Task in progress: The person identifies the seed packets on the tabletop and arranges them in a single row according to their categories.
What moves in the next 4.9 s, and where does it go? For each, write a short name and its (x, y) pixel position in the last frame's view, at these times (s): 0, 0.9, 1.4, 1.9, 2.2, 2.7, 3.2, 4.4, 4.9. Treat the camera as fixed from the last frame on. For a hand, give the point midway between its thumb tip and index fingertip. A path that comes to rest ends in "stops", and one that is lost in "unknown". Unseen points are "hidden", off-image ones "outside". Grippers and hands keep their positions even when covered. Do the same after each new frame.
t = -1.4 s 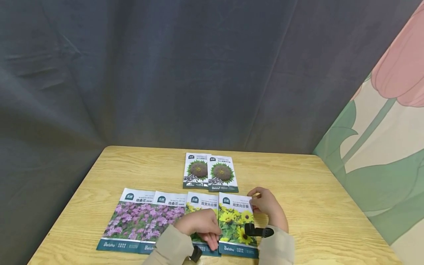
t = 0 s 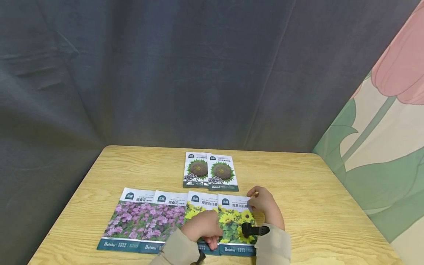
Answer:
white sunflower seed packet: (197, 170) (197, 170) (197, 170) (197, 170) (196, 170) (196, 171) (196, 169) (193, 161) (202, 158)
left hand: (224, 238) (224, 218) (211, 191) (192, 176) (189, 176) (188, 176) (187, 177) (192, 172) (197, 172)
right hand: (253, 200) (253, 195) (244, 186) (229, 183) (220, 182) (204, 181) (203, 183) (202, 178) (213, 176)

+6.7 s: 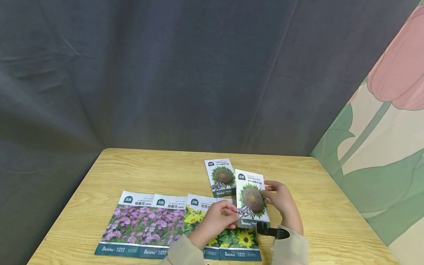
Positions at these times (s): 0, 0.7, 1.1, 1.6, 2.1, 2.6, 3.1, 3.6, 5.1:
white sunflower seed packet: (252, 199) (264, 217) (266, 221) (265, 225) (264, 225) (267, 227) (267, 227) (266, 227) (270, 220)
left hand: (243, 215) (255, 233) (261, 238) (262, 238) (260, 238) (260, 238) (261, 239) (261, 240) (218, 187)
right hand: (269, 187) (278, 194) (278, 198) (277, 203) (279, 204) (281, 206) (281, 207) (280, 206) (263, 184)

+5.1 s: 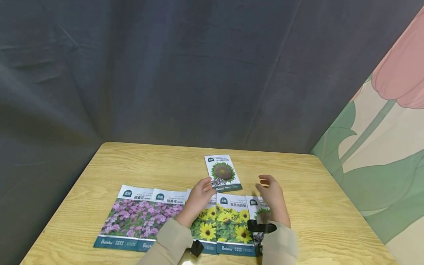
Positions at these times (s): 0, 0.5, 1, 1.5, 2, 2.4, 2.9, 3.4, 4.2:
white sunflower seed packet: (223, 173) (222, 173) (222, 172) (221, 173) (219, 174) (225, 174) (235, 179) (243, 185) (248, 191)
left hand: (218, 183) (215, 183) (216, 183) (212, 182) (213, 182) (217, 185) (226, 191) (233, 197) (241, 202)
right hand: (263, 181) (249, 180) (245, 180) (245, 181) (242, 182) (246, 185) (256, 190) (263, 193) (270, 198)

